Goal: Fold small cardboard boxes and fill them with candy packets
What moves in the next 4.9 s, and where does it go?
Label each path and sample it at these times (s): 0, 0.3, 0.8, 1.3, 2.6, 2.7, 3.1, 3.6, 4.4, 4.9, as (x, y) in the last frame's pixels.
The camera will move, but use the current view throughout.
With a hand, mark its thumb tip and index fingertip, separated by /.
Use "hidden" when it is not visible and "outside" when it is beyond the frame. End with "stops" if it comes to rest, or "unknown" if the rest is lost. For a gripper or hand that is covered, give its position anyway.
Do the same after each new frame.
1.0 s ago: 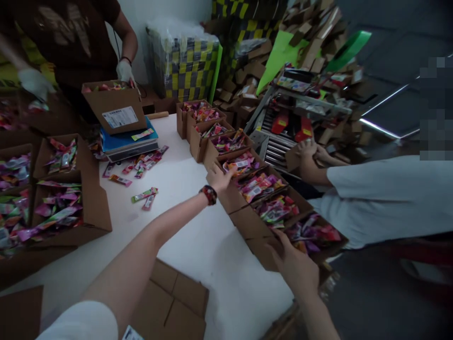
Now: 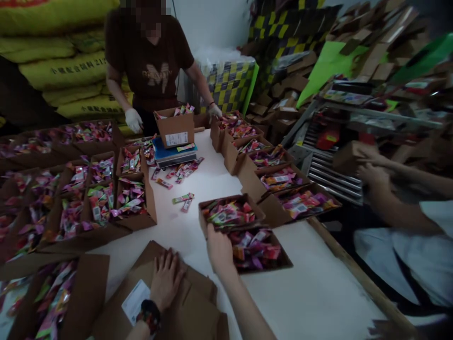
small folding cardboard box with white label: (168, 302) (168, 302) (168, 302) (168, 302) outside outside outside outside outside outside
open cardboard box of candy packets: (255, 250) (254, 211) (268, 249) hidden (259, 241) stops
open cardboard box of candy packets: (230, 213) (232, 190) (237, 218) hidden (243, 205) stops
left hand: (179, 266)/(178, 252) (181, 270)/(177, 255) (155, 276)/(152, 257) (139, 300)/(132, 278) (139, 321)/(129, 303) (138, 331)/(128, 313) outside outside outside outside
right hand: (214, 228)/(210, 224) (216, 208)/(219, 204) (216, 249)/(223, 244) unknown

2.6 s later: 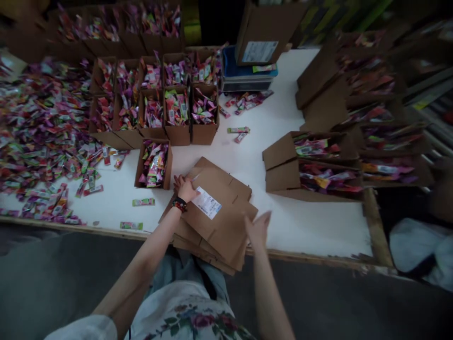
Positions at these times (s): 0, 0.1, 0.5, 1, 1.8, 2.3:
small folding cardboard box with white label: (217, 211) (220, 214) (148, 237) (92, 219) (90, 217) (107, 212)
left hand: (201, 194)/(194, 184) (202, 197)/(195, 188) (76, 224)/(83, 218) (53, 209)/(59, 211) (84, 208)/(89, 207) (104, 201)/(103, 186)

